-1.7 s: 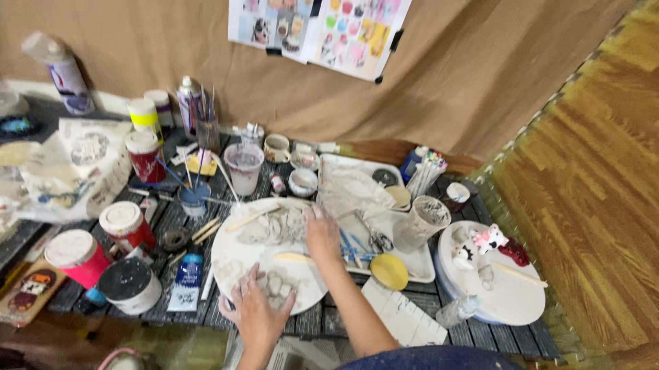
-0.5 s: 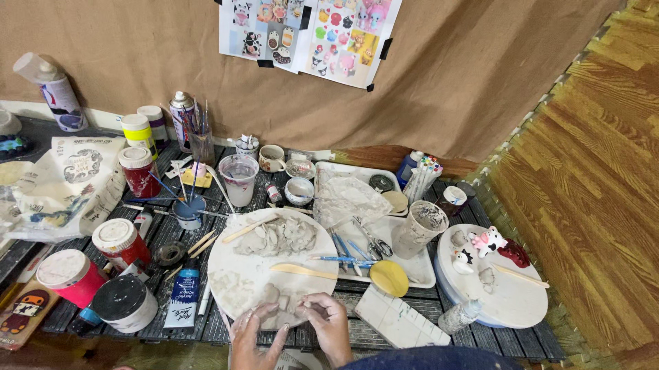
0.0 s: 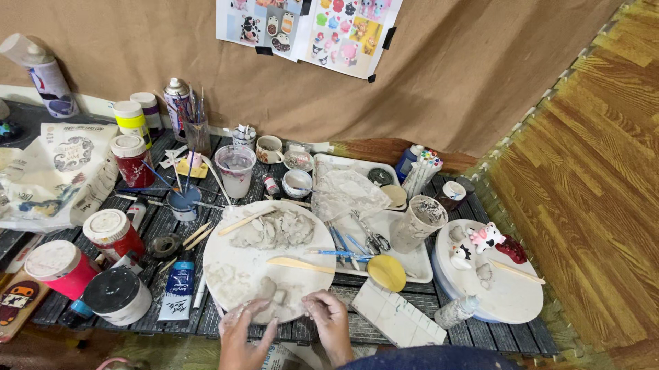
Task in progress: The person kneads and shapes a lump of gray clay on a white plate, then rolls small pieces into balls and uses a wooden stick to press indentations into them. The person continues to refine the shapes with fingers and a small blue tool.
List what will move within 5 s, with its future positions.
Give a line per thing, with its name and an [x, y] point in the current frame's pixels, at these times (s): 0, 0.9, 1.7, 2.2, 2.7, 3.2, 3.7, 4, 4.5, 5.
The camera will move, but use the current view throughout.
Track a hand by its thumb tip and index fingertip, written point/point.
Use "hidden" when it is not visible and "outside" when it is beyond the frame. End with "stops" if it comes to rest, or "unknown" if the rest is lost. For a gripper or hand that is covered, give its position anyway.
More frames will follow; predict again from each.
small gray clay ball: [307, 312] [284, 324] [301, 312] [310, 305] [284, 308] hidden hidden hidden [289, 322] [284, 328]
left hand: [275, 324]/[265, 304] [281, 331]/[281, 317] [243, 288]/[239, 275] [246, 295]/[239, 288] [243, 306]/[258, 281] [256, 283]/[285, 267] [261, 299]/[278, 262] [248, 301]/[269, 254] [264, 282]/[301, 265] [249, 289]/[288, 259]
right hand: [308, 301]/[304, 300] [289, 324]/[290, 321] [327, 292]/[318, 289] [313, 304]/[317, 298] [298, 312]/[298, 309] [307, 309]/[295, 279] [283, 318]/[284, 256] [261, 315]/[276, 254] [316, 288]/[321, 260] [287, 333]/[286, 319]

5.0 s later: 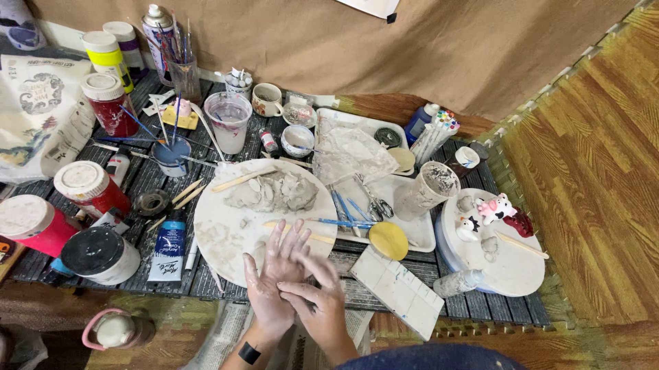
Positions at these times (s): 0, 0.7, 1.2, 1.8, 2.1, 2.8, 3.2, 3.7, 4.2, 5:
small gray clay ball: [280, 292] [297, 276] [283, 266] [282, 268] [281, 267] [283, 268] [281, 269] [279, 272] [284, 285] hidden
left hand: [242, 252]/[284, 221] [198, 273]/[205, 254] [228, 267]/[223, 253] [228, 268]/[222, 253] [230, 268]/[223, 254] [233, 270]/[224, 254] [244, 236]/[241, 216] [268, 271]/[266, 247] [281, 289]/[284, 270] [255, 282]/[270, 241]
right hand: [283, 296]/[282, 283] [298, 275]/[303, 265] [285, 271]/[290, 259] [283, 272]/[299, 246] [282, 273]/[299, 248] [284, 274]/[299, 245] [320, 262]/[327, 243] [285, 279]/[288, 261] [285, 294]/[288, 280] [257, 349]/[261, 263]

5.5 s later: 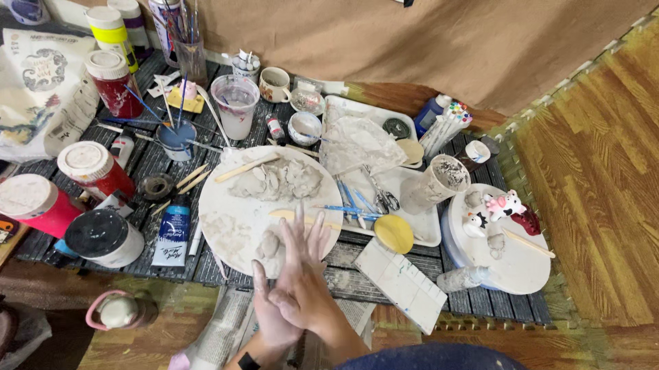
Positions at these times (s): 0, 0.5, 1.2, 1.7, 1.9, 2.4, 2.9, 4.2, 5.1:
small gray clay ball: hidden [278, 288] [294, 253] [286, 254] [287, 251] hidden hidden hidden hidden
left hand: [253, 272]/[292, 231] [244, 241]/[285, 217] [282, 268]/[258, 237] [287, 266]/[253, 236] [286, 265]/[252, 235] [256, 228]/[241, 210] [246, 223]/[232, 207] [243, 241]/[281, 224] [211, 261]/[272, 216]
right hand: [271, 280]/[278, 222] [290, 292]/[296, 268] [299, 256]/[298, 246] [294, 258]/[293, 236] [291, 257]/[293, 236] [282, 191]/[285, 181] [278, 185]/[284, 180] [295, 281]/[293, 239] [255, 351]/[246, 265]

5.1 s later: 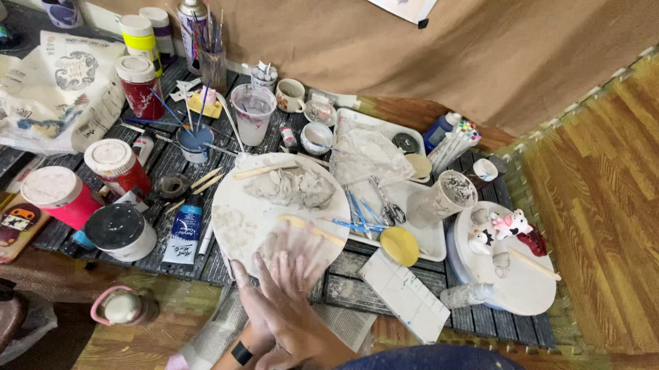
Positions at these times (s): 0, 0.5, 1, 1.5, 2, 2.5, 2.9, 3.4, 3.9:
small gray clay ball: hidden [281, 300] [314, 275] [305, 264] [296, 253] [290, 258] [290, 261] [288, 264] hidden
left hand: [224, 260]/[285, 220] [237, 246]/[298, 224] [233, 260]/[236, 243] [271, 266]/[265, 248] [290, 271]/[267, 238] [289, 272]/[262, 239] [288, 272]/[259, 240] [286, 278]/[259, 241] [268, 248]/[249, 222]
right hand: [263, 351]/[259, 265] [282, 306]/[283, 288] [314, 279]/[313, 275] [315, 260]/[312, 247] [304, 262]/[300, 251] [297, 258]/[298, 249] [299, 259]/[299, 252] [288, 269]/[299, 254] [298, 270]/[301, 259]

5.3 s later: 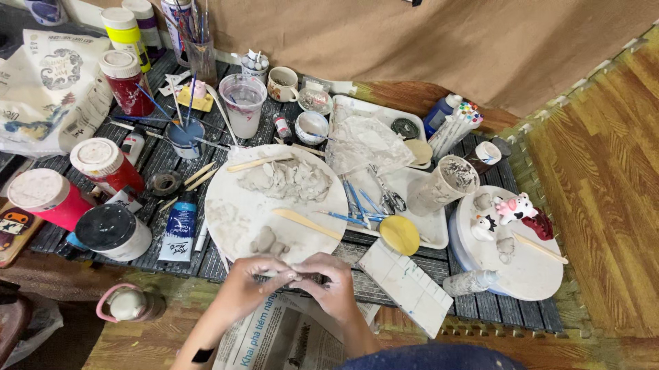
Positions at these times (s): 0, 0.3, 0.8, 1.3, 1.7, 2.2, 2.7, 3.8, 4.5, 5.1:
small gray clay ball: [297, 274] [292, 276] hidden hidden hidden [277, 283] [291, 281] [307, 279] hidden hidden
left hand: [292, 279]/[295, 274] [279, 276]/[285, 257] [256, 245]/[297, 234] [210, 268]/[261, 224] [222, 270]/[260, 227] [241, 243]/[293, 225] [243, 251]/[293, 233] [285, 279]/[298, 270] [252, 195]/[247, 175] [260, 179]/[256, 169]
right hand: [292, 281]/[295, 266] [297, 278]/[301, 272] [299, 277]/[299, 240] [266, 339]/[273, 251] [227, 300]/[263, 260] [283, 294]/[283, 273] [293, 282]/[299, 276] [316, 281]/[316, 275] [321, 174]/[323, 168] [317, 166]/[316, 153]

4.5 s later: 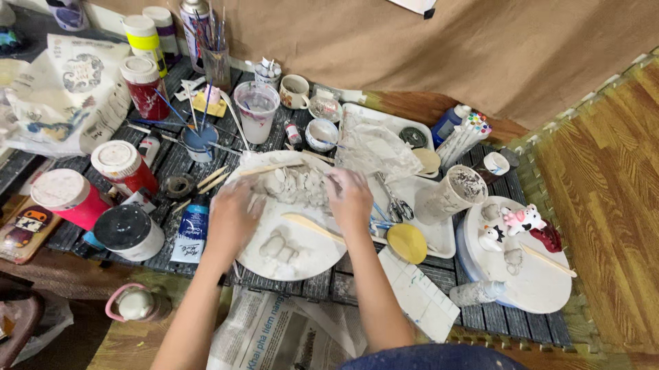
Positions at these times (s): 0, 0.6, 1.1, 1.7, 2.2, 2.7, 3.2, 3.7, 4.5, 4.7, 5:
small gray clay ball: hidden hidden hidden hidden [289, 234] [299, 256] [306, 274] [301, 279] [292, 287] stops
left hand: [261, 199]/[257, 180] [268, 184]/[265, 174] [254, 190]/[253, 176] [259, 189]/[252, 182] [287, 239]/[294, 233] [294, 268]/[299, 254] [295, 273]/[310, 265] [281, 279]/[296, 242] [249, 301]/[283, 237] [261, 249]/[306, 235] [259, 253]/[301, 230]
right hand: [329, 180]/[330, 174] [325, 173]/[324, 160] [310, 180]/[309, 171] [319, 189]/[319, 179] [293, 246]/[293, 228] [309, 255]/[305, 244] [311, 275]/[312, 267] [276, 299]/[277, 245] [249, 343]/[270, 266] [294, 296]/[308, 264] [291, 297]/[293, 277]

